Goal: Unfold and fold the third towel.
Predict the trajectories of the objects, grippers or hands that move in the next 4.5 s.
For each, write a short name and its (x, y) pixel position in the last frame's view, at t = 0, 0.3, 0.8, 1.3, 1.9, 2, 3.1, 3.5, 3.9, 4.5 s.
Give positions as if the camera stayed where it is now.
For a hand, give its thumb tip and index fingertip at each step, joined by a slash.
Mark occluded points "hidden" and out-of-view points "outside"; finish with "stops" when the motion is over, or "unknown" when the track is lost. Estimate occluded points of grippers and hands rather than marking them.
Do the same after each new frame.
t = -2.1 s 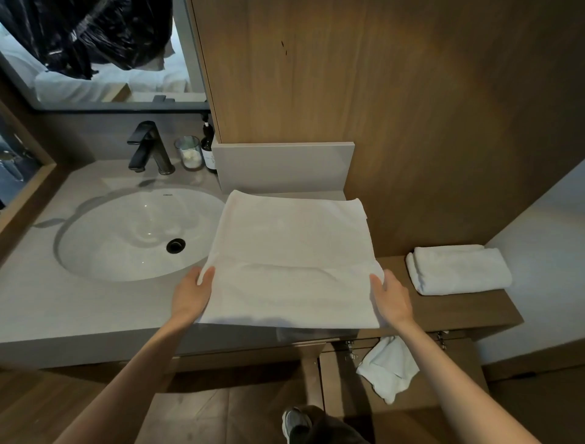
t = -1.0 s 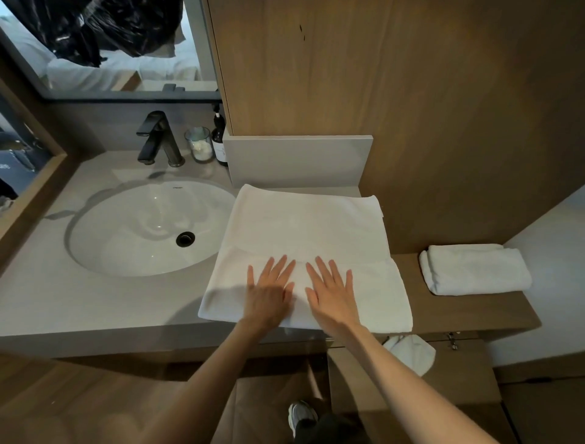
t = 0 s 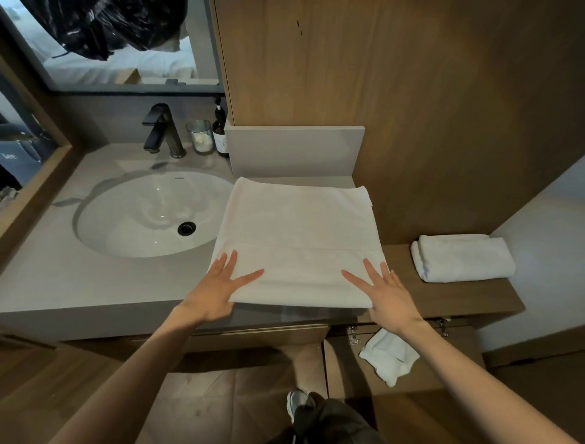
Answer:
white towel: (302, 243) (302, 243) (308, 251) (308, 232) (308, 234) (308, 234) (305, 234) stops
left hand: (228, 295)/(261, 265) (222, 281)/(236, 271) (229, 230)/(221, 227) (241, 197)/(235, 204) (238, 203)/(233, 213) (239, 203)/(233, 212) (234, 222)/(225, 226) (285, 222)/(288, 208) (290, 224)/(289, 206) (253, 218)/(245, 203)
right hand: (375, 299)/(345, 266) (387, 280)/(381, 268) (397, 247)/(405, 246) (389, 218)/(392, 221) (376, 224)/(378, 236) (375, 225)/(380, 231) (378, 237)/(385, 239) (324, 223)/(326, 203) (321, 230)/(323, 209) (352, 223)/(366, 205)

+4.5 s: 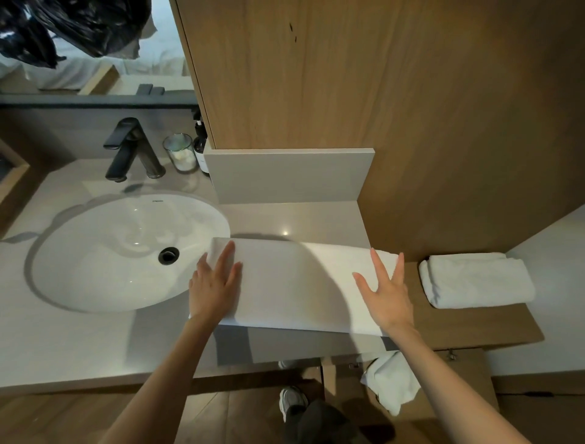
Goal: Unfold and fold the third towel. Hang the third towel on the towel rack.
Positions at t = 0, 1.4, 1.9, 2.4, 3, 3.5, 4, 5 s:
white towel: (298, 286) outside hidden hidden hidden hidden hidden hidden
left hand: (238, 263)/(230, 242) (530, 396)/(459, 224) unknown
right hand: (357, 272)/(374, 248) outside unknown

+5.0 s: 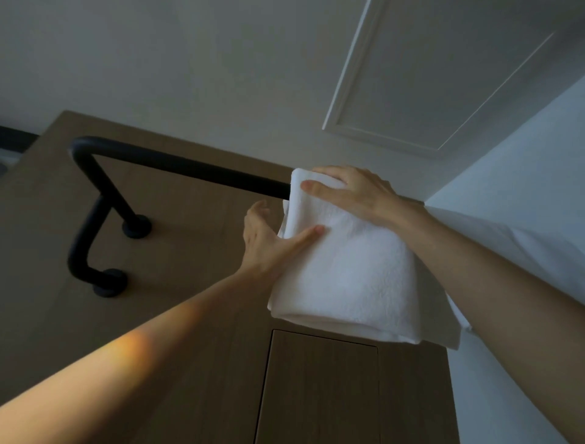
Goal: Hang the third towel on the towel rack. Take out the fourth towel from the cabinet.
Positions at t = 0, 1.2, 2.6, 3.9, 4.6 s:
white towel: (349, 261) (328, 267) (345, 237) (362, 242) (358, 243)
left hand: (324, 225)/(268, 197) (303, 249)/(281, 210) (307, 260)/(304, 242) (329, 269)/(309, 222) (287, 284)/(281, 240)
right hand: (306, 179)/(310, 169) (288, 235)/(298, 177) (332, 333)/(355, 258) (405, 292)/(371, 259) (413, 365)/(403, 296)

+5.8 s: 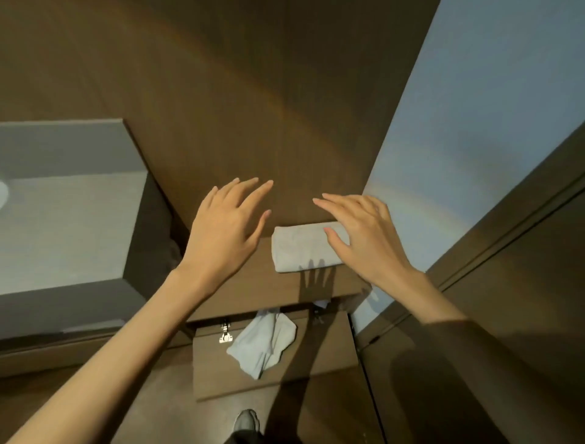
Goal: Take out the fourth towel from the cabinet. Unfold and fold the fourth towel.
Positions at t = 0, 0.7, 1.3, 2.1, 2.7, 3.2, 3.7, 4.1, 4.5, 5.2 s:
white towel: (261, 341) (261, 341) (256, 347) (238, 326) (231, 294) (302, 394) (92, 435) outside outside outside
left hand: (266, 212)/(267, 180) (246, 322)/(245, 303) (240, 322)/(241, 306) (252, 345)/(253, 313) (271, 272)/(266, 256) (223, 299)/(210, 301) (60, 284)/(45, 305) outside outside outside
right hand: (328, 225)/(319, 200) (279, 348)/(275, 339) (264, 354)/(261, 341) (259, 312)/(256, 321) (281, 197)/(277, 214) (386, 132)/(387, 159) (297, 163)/(271, 176) (166, 179)/(160, 184) (25, 172)/(33, 161) (19, 137)/(20, 143)

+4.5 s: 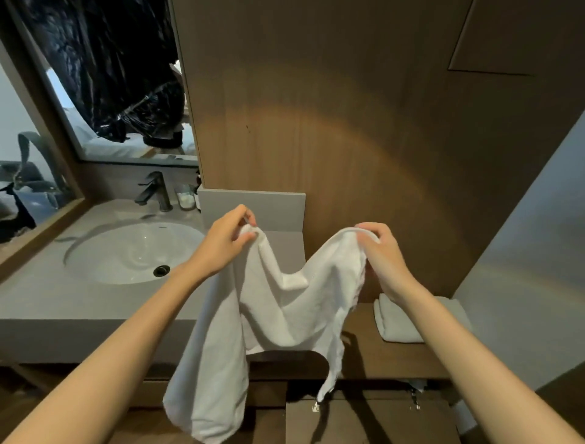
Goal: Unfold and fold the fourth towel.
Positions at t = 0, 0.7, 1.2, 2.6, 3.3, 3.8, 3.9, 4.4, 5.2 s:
white towel: (270, 311) (261, 257) (259, 240) (244, 256) (223, 243) (223, 247) (224, 250) (223, 242) (271, 285)
left hand: (252, 232)/(252, 228) (257, 201)/(256, 193) (224, 205)/(213, 213) (216, 234)/(209, 237) (238, 209)/(238, 204) (239, 214)/(242, 209) (239, 219)/(242, 213) (240, 233)/(246, 218) (241, 260)/(243, 259)
right hand: (357, 233)/(354, 226) (278, 204)/(278, 208) (290, 182)/(289, 182) (246, 256)/(249, 261) (246, 206)/(249, 203) (246, 207)/(246, 201) (245, 208)/(247, 201) (250, 218)/(249, 206) (344, 254)/(336, 242)

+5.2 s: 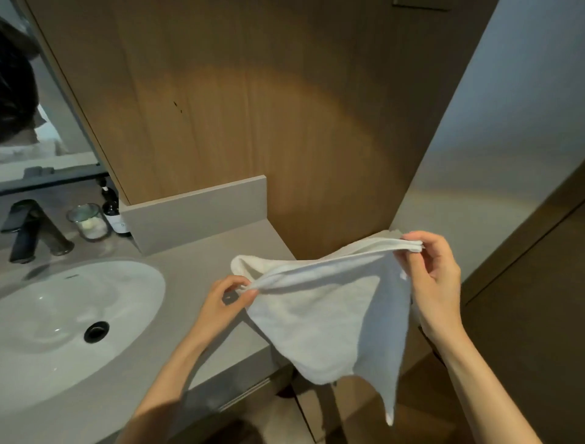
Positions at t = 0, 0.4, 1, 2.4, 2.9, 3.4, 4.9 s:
white towel: (334, 311) (413, 350) outside outside (415, 435) outside (242, 329)
left hand: (261, 291)/(257, 286) (320, 348)/(309, 346) outside/(370, 440) (260, 416)/(256, 423) (298, 441)/(292, 438) outside (131, 273)/(132, 267)
right hand: (407, 245)/(400, 236) (517, 304)/(515, 300) (553, 366)/(548, 353) (540, 429)/(535, 423) (491, 378)/(486, 365) (513, 378)/(508, 368) (311, 232)/(309, 226)

